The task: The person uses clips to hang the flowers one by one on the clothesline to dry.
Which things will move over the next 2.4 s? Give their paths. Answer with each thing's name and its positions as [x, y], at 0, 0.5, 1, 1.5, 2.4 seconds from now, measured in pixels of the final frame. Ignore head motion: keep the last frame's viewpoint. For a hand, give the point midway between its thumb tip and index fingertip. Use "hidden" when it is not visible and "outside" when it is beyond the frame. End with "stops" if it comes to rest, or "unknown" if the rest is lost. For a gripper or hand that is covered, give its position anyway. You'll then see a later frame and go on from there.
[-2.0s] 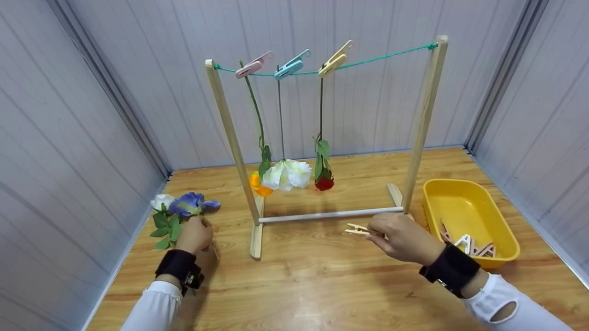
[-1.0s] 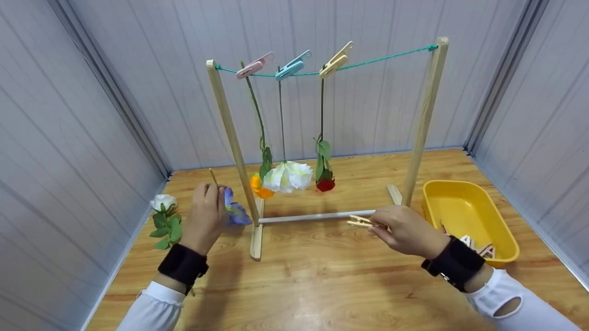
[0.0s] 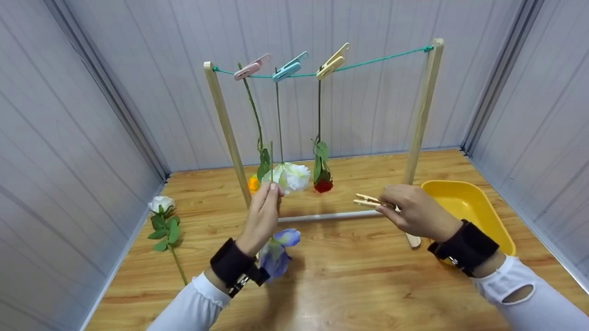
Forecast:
blue iris flower: [277, 248] [318, 228] [346, 204] [358, 183] hidden
yellow clothespin: [368, 200] [376, 182] [395, 154] [401, 120] hidden
left hand: [276, 189] [312, 171] [343, 148] [360, 123] unknown
right hand: [376, 207] [385, 187] [405, 159] [409, 124] unknown

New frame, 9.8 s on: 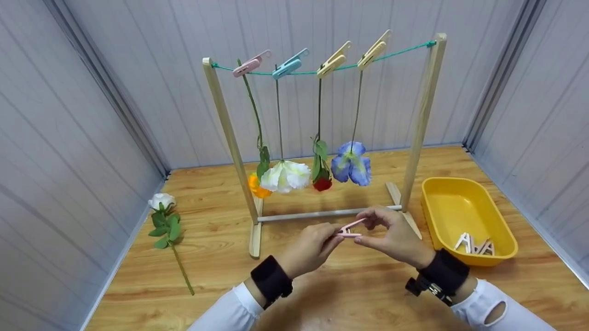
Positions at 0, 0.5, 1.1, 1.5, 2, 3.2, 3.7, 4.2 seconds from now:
pink clothespin: [352, 229] [347, 238] [342, 241] [350, 235] [354, 235] stops
left hand: [342, 233] [340, 238] [334, 239] [288, 229] [222, 239] [173, 258] [193, 267] unknown
right hand: [352, 228] [347, 237] [347, 241] [355, 238] [359, 239] [363, 245] stops

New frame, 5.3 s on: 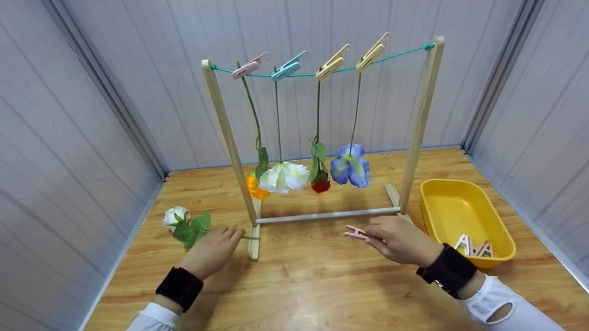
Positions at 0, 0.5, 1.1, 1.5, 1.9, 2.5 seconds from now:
pink clothespin: [357, 233] [364, 221] [375, 190] [382, 163] [401, 142] [419, 116]
white rose with leafy stem: [197, 232] [215, 232] [285, 194] [311, 206] [348, 193] [392, 175]
left hand: [233, 236] [259, 220] [297, 192] [329, 167] [360, 143] [400, 122]
right hand: [362, 238] [369, 227] [381, 197] [387, 170] [407, 148] [422, 121]

